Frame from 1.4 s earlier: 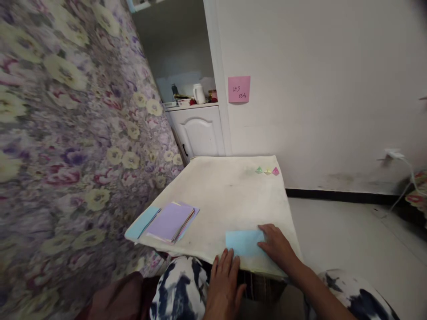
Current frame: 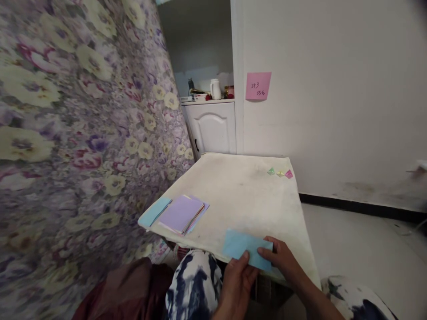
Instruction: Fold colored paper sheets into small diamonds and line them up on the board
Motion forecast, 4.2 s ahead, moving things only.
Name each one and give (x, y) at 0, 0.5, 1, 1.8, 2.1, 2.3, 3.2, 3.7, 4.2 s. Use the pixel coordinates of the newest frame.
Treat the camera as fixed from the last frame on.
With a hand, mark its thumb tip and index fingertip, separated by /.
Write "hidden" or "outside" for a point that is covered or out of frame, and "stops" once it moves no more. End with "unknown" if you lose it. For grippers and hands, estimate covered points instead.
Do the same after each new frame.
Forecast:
light blue folded paper sheet: (248, 249) (241, 221) (242, 211) (244, 209) (247, 210) (247, 210) (248, 210) (245, 210) (243, 210)
left hand: (248, 252)/(251, 246) (244, 220)/(250, 216) (244, 211)/(245, 215) (247, 213)/(248, 227) (248, 214)/(249, 230) (249, 213)/(250, 230) (247, 215)/(252, 229) (252, 217)/(251, 230) (249, 216)/(248, 231)
right hand: (259, 249)/(265, 252) (255, 223)/(254, 215) (264, 206)/(263, 199) (258, 214)/(261, 219) stops

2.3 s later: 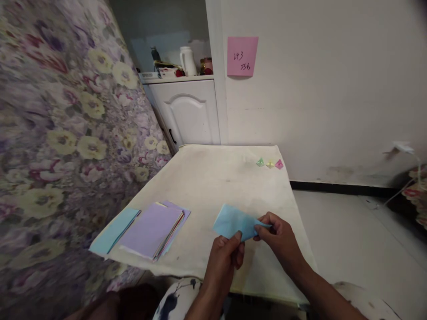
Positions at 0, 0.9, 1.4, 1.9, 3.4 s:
right hand: (254, 225)/(263, 232) (256, 225)/(262, 230) (254, 226)/(260, 231) (255, 226)/(260, 232) (257, 226)/(259, 211)

